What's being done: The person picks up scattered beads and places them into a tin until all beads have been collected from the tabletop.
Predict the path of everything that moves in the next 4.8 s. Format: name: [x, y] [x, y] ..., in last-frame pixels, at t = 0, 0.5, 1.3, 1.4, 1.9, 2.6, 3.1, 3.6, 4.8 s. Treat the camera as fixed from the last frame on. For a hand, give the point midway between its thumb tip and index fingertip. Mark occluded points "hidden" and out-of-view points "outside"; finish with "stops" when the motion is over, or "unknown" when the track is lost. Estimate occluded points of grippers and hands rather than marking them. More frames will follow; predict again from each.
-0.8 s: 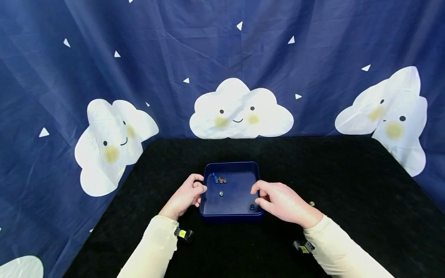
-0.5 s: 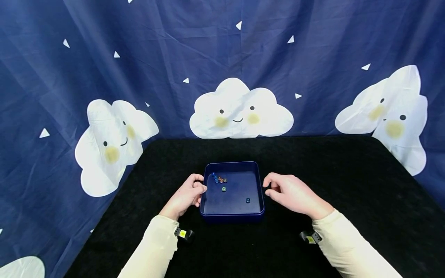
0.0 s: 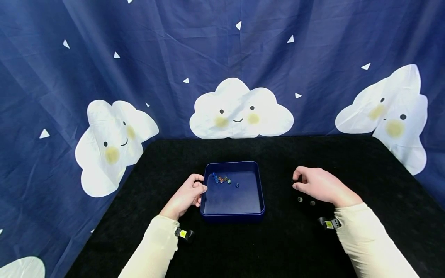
right hand: [295, 184] [300, 193] [295, 200] [294, 200] [272, 198] [254, 202] [264, 199] [303, 194] [290, 196]

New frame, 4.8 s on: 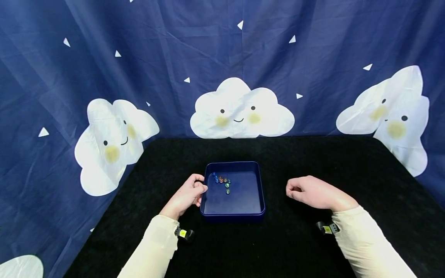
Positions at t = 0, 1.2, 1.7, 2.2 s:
right hand: [291, 197] [256, 199] [255, 197] [269, 186]

